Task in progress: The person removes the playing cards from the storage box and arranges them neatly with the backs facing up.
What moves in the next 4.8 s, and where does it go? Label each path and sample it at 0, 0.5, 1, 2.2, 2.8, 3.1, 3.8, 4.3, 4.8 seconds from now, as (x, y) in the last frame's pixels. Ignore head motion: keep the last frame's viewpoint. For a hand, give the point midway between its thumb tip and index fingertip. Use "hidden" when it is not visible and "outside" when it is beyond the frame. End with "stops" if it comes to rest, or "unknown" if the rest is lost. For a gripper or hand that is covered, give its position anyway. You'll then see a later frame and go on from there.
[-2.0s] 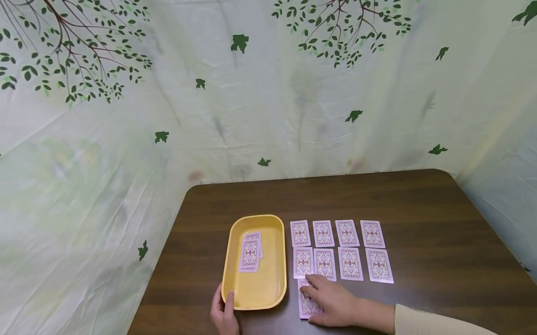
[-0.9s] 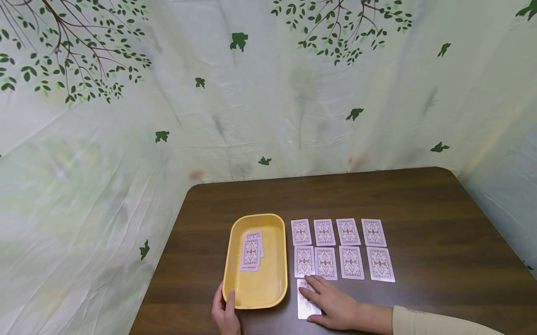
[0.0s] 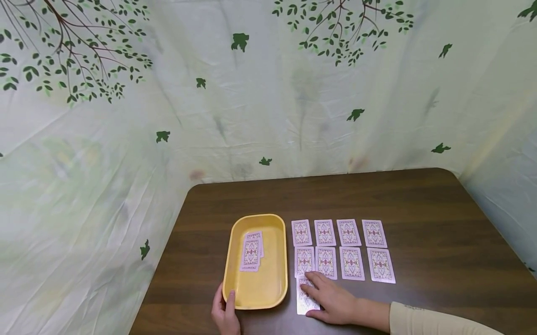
right hand: (295, 299) (295, 297) (296, 296) (295, 298) (295, 302) (295, 303) (294, 306) (294, 305) (270, 248)

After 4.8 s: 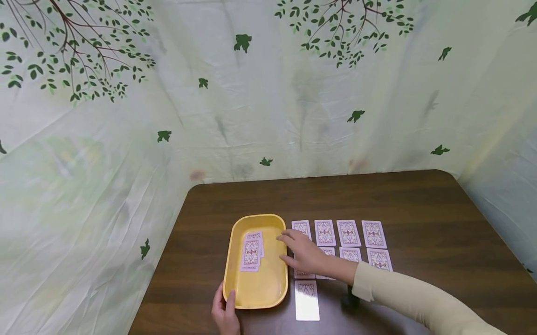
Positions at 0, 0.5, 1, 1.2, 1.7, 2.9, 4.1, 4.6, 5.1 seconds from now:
pink-backed playing card: (251, 255) (251, 255) (251, 256) (251, 256) (249, 256) (251, 259) (248, 258) (248, 257) (273, 248)
right hand: (271, 248) (243, 256) (245, 268) (244, 263) (243, 263) (240, 259) (237, 259) (235, 258) (259, 252)

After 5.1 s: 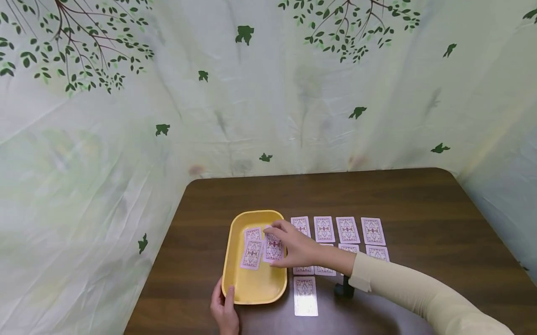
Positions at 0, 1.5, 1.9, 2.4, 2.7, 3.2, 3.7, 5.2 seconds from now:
pink-backed playing card: (274, 245) (341, 309) (335, 302) stops
right hand: (259, 249) (330, 316) (324, 311) (323, 309) (323, 308) (322, 305) (321, 304) (272, 234)

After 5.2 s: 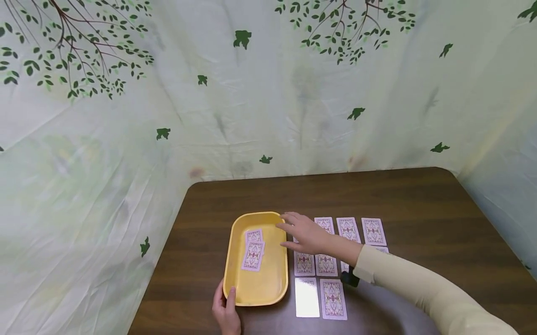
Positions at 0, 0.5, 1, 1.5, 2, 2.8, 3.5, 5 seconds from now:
right hand: (271, 235) (252, 255) (251, 264) (242, 257) (246, 258) (242, 251) (246, 252) (238, 260)

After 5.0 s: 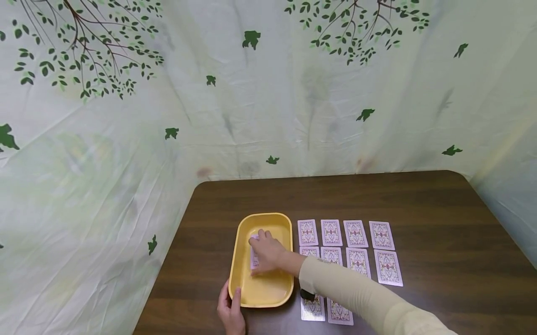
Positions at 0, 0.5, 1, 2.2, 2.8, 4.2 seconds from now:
pink-backed playing card: (259, 254) (257, 252) (272, 242) (379, 309) (375, 305) (374, 301)
right hand: (244, 259) (244, 255) (254, 247) (360, 319) (357, 314) (354, 309)

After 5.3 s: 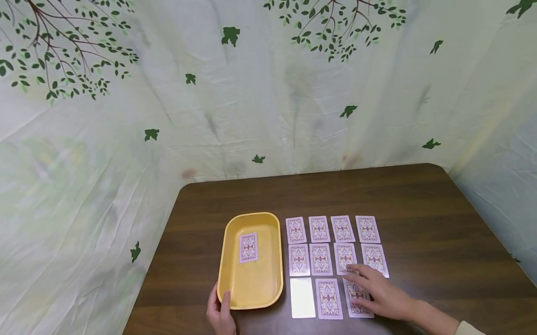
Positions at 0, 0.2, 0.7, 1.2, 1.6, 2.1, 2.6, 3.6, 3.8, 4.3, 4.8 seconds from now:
pink-backed playing card: (248, 248) (248, 248) (248, 248) (248, 248) (247, 247) (247, 248) (250, 250) (248, 250) (249, 251) (250, 245) (302, 236)
right hand: (339, 287) (330, 258) (281, 224) (242, 240) (236, 244) (237, 251) (240, 249) (237, 254) (237, 258) (236, 252) (285, 242)

